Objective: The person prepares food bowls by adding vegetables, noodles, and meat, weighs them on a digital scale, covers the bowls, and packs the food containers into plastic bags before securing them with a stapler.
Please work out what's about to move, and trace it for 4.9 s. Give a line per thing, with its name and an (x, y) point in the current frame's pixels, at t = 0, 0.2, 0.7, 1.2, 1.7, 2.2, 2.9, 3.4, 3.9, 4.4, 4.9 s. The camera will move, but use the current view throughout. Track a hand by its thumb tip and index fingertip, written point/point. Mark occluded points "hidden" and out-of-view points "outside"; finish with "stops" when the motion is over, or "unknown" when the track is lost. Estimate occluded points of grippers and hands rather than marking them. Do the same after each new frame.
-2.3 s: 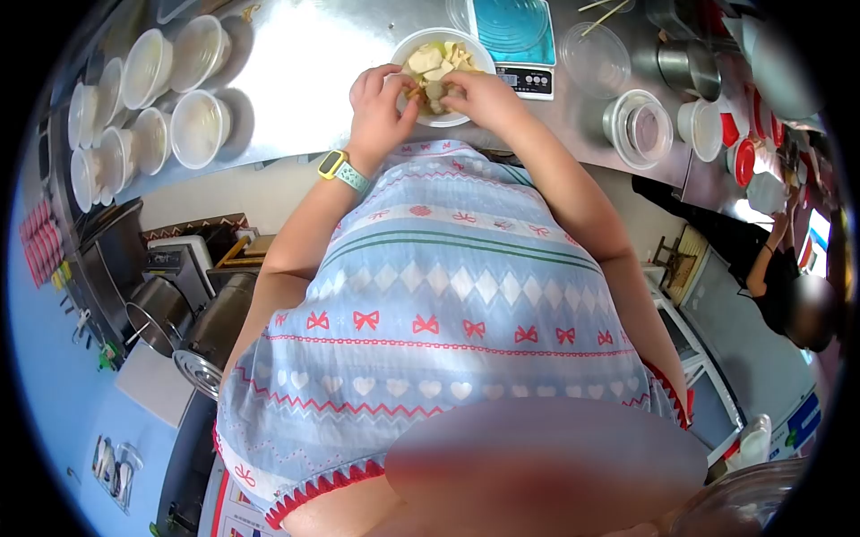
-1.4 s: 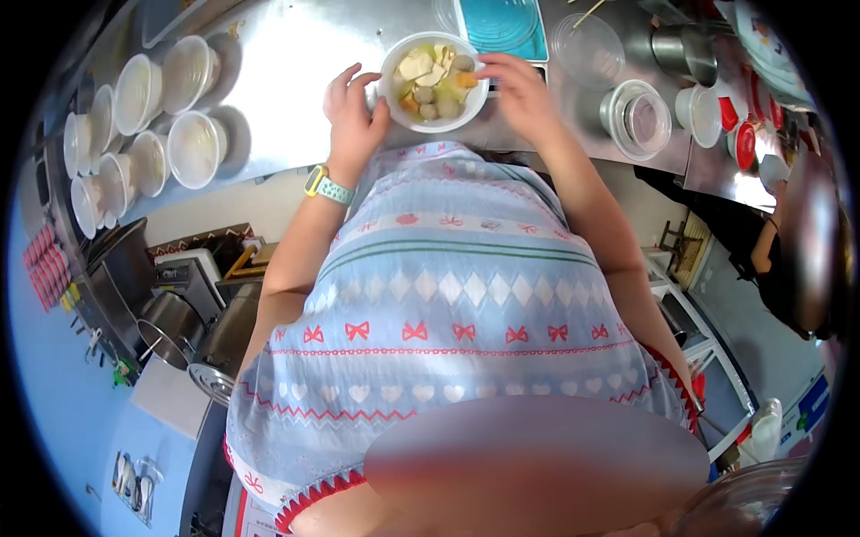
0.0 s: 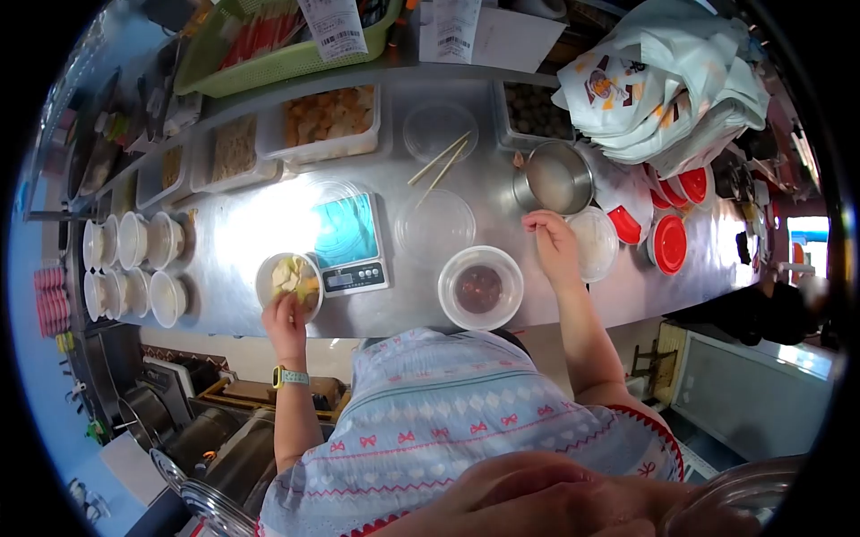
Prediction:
white plastic bowl of food: (289, 286) (288, 291) (279, 290) (238, 272) stops
handful of noodles: hidden hidden hidden hidden hidden hidden (190, 155) (212, 135) (196, 153) (202, 151) (166, 179)
left hand: (296, 305)/(290, 297) (272, 308)/(248, 303) (253, 305)/(254, 305) (227, 303)/(232, 304) stops
right hand: (539, 225)/(528, 221) (530, 221)/(520, 217) (419, 235)/(410, 231) (169, 182)/(164, 174) (200, 159)/(198, 157) (180, 175)/(179, 164) (183, 159)/(179, 142) (210, 139)/(214, 129) (191, 165)/(198, 147) (198, 151)/(196, 141) (161, 172)/(160, 166)

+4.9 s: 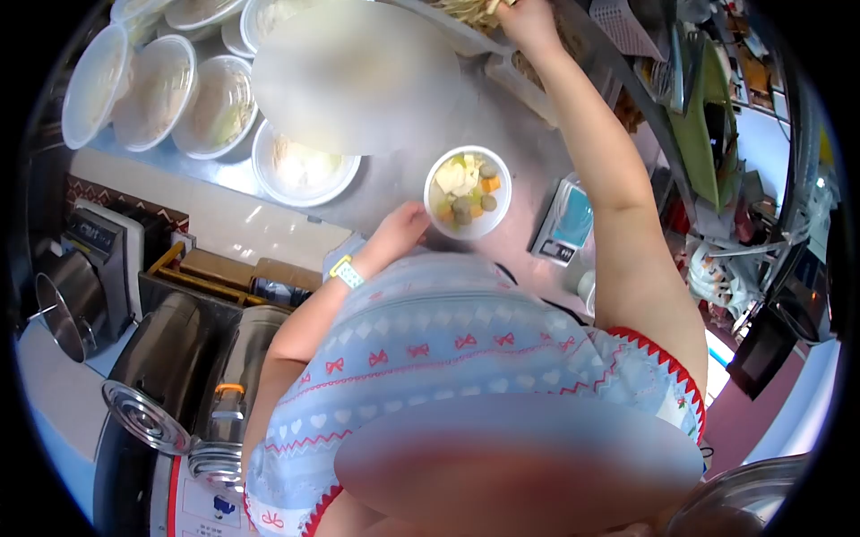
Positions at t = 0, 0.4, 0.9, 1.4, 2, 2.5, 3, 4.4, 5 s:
handful of noodles: (477, 11) (568, 131) (463, 192) (469, 198) (543, 150) (472, 194) stops
left hand: (426, 219)/(431, 217) (429, 210)/(429, 203) (431, 214)/(423, 195) (450, 218)/(459, 192) (475, 234)/(494, 204) (453, 219)/(473, 197) (432, 207)/(444, 192) (439, 217)/(452, 192) (420, 219)/(427, 198)
right hand: outside (583, 103)/(594, 82) (495, 213)/(497, 187) (496, 223)/(494, 207) (590, 157)/(587, 136) outside (562, 96)/(550, 85) (507, 21)/(500, 7) (470, 4)/(467, 0)

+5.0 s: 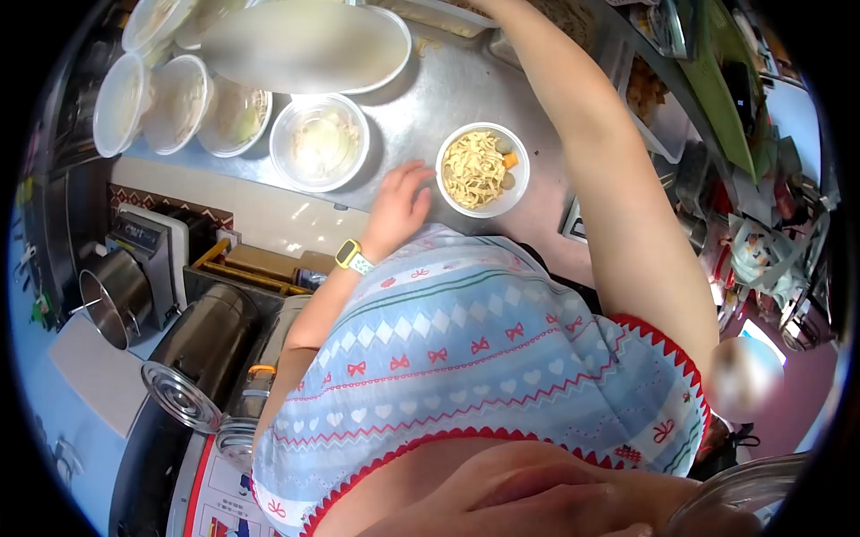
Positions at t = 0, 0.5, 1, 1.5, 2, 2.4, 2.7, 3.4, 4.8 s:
white plastic bowl of food: (482, 169) (482, 169) (493, 173) (467, 152) (558, 159) stops
handful of noodles: (474, 169) (474, 169) (485, 171) (458, 152) (553, 159) stops
small pinch of noodles: hidden (520, 129) (501, 177) hidden hidden hidden hidden hidden hidden
clear round plastic lid: (608, 180) (608, 180) (608, 180) (510, 119) (462, 95) stops
paper order receipt: hidden hidden hidden hidden hidden hidden hidden (780, 281) (777, 242)
left hand: (426, 196)/(430, 174) (436, 190)/(440, 171) (459, 179)/(455, 174) (434, 172)/(433, 169) (545, 174)/(543, 175) (498, 223)/(505, 218) (649, 456)/(672, 463) (674, 321)/(682, 323) (668, 293)/(673, 291)
right hand: outside (546, 122)/(537, 112) (561, 205)/(564, 192) (548, 187)/(548, 172) (582, 211)/(581, 202) (570, 240)/(572, 224) (571, 241)/(570, 223) (756, 294)/(767, 290) (752, 252)/(763, 249)

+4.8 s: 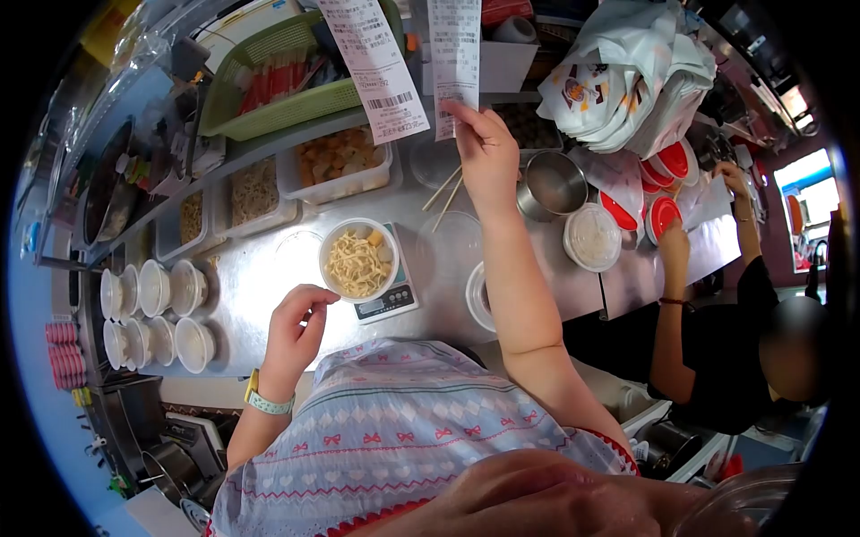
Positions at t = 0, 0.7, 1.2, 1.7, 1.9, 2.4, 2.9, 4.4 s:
left hand: (319, 309)/(332, 301) (309, 320)/(321, 315) (304, 327)/(315, 324) (292, 341)/(303, 336) (288, 346)/(299, 341) (283, 356)/(294, 351) (282, 355)/(292, 350) (150, 368)/(148, 362)
right hand: (458, 125)/(447, 103) (461, 121)/(450, 106) (457, 123)/(446, 106) (452, 122)/(442, 103) (451, 124)/(440, 106) (453, 126)/(444, 111) (454, 126)/(445, 109) (90, 247)/(84, 230)

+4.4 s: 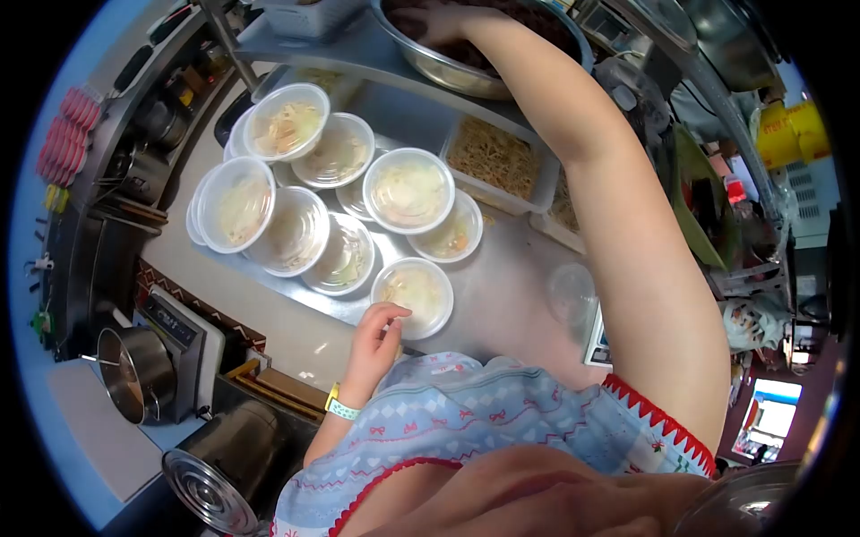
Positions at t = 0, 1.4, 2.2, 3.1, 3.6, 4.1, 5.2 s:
handful of sliced meat: (419, 23) hidden (640, 333) (638, 348) (640, 354) (638, 347) (643, 355)

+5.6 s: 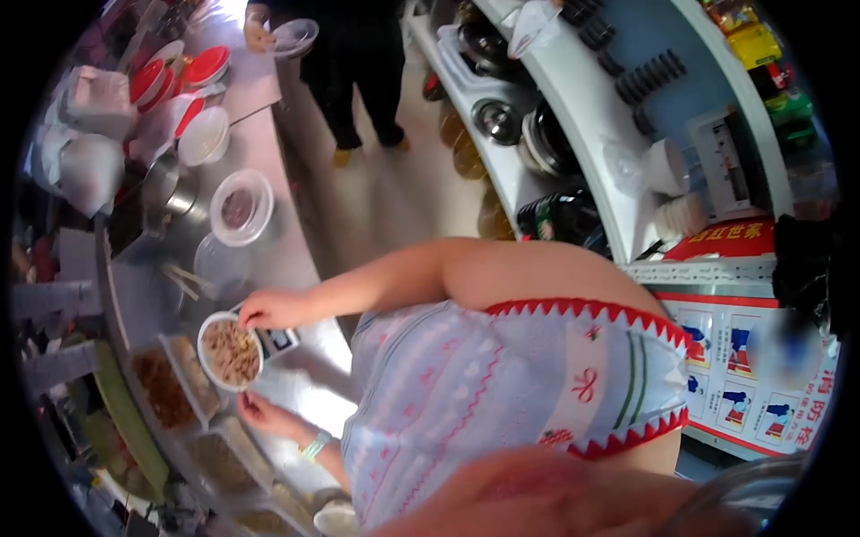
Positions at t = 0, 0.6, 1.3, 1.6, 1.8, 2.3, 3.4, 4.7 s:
white plastic bowl of food: (230, 352) (227, 344) (218, 339) (217, 342) (219, 339) (218, 340) (216, 340) (384, 374)
handful of sliced meat: (230, 352) (225, 349) (216, 343) (216, 344) (218, 342) (216, 344) (217, 341) (384, 373)
left hand: (249, 387)/(242, 384) (261, 381)/(258, 376) (240, 365)/(241, 365) (239, 364)/(242, 365) (240, 364)/(243, 371) (244, 342)/(228, 343) (228, 377)/(221, 381) (403, 371)/(401, 369)
right hand: (250, 325)/(243, 324) (258, 356)/(243, 362) (241, 328)/(229, 330) (217, 328)/(207, 333) (199, 326)/(192, 330) (216, 326)/(212, 326) (198, 305)/(193, 312) (338, 346)/(339, 350)

